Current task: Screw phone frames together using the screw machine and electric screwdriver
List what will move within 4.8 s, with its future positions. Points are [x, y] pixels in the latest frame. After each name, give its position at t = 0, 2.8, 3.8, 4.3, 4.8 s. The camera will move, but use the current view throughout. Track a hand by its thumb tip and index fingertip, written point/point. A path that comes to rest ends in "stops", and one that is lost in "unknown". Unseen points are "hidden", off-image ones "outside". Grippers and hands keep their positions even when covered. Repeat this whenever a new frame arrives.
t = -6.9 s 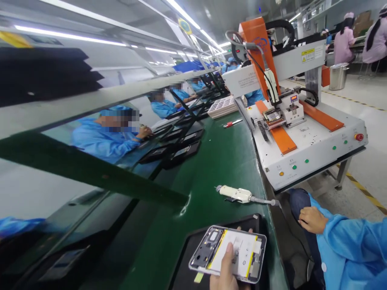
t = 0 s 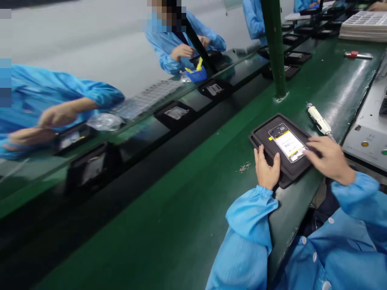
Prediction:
phone frame with white battery: hidden hidden [256, 75] [232, 100] [279, 136]
black foam tray: hidden hidden [259, 79] [231, 107] [277, 145]
left hand: [276, 154]/[263, 144] [293, 206]/[299, 197] unknown
right hand: [309, 150]/[311, 145] [280, 166]/[277, 157] [256, 91]/[256, 83] [236, 119]/[227, 116] [279, 161]/[284, 156]

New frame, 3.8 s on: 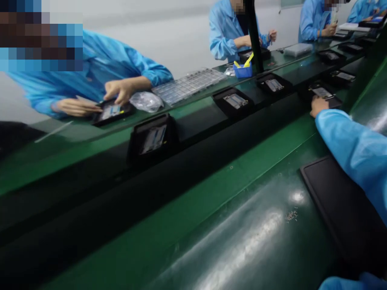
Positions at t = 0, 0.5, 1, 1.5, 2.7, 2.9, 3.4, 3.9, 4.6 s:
phone frame with white battery: [322, 93] [312, 127] [374, 199] [363, 172] outside outside outside outside outside
phone frame with white battery: hidden hidden hidden outside outside outside [383, 203] [374, 208] [374, 208]
black foam tray: [320, 96] [302, 132] [358, 203] stops
right hand: [315, 109]/[316, 100] [311, 152]/[298, 145] [373, 240]/[371, 226] [366, 192]/[358, 184] unknown

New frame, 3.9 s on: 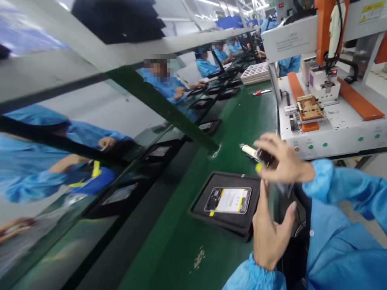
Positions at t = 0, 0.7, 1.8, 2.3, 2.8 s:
phone frame with white battery: [268, 159] [305, 107] hidden hidden hidden
phone frame with white battery: [228, 201] [228, 201] [203, 214] outside outside
black foam tray: [225, 203] [225, 203] [204, 219] outside outside
white electric screwdriver: [250, 151] [250, 151] [250, 151] [264, 152] [218, 222]
left hand: [282, 207]/[268, 191] [239, 216]/[217, 215] [181, 259]/[158, 253] outside outside
right hand: [260, 168]/[253, 143] [297, 97]/[305, 97] [290, 144]/[289, 141] [243, 147]/[255, 150] [194, 254]/[195, 235]

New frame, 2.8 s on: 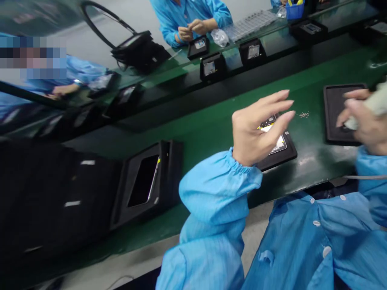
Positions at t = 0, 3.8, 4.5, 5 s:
white electric screwdriver: [372, 106] [221, 122] [237, 118] [325, 104]
left hand: [293, 116]/[290, 102] [254, 118]/[237, 91] [250, 123]/[231, 102] [260, 123]/[252, 115]

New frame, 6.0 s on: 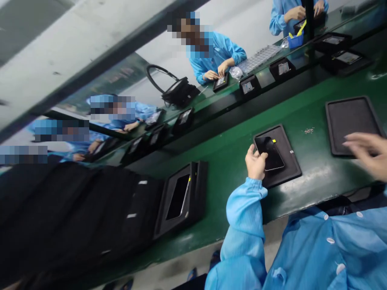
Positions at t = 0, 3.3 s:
black foam tray: [346, 62] [335, 111]
left hand: [264, 154]/[251, 143] [333, 121]/[326, 120]
right hand: [337, 154]/[332, 146] outside

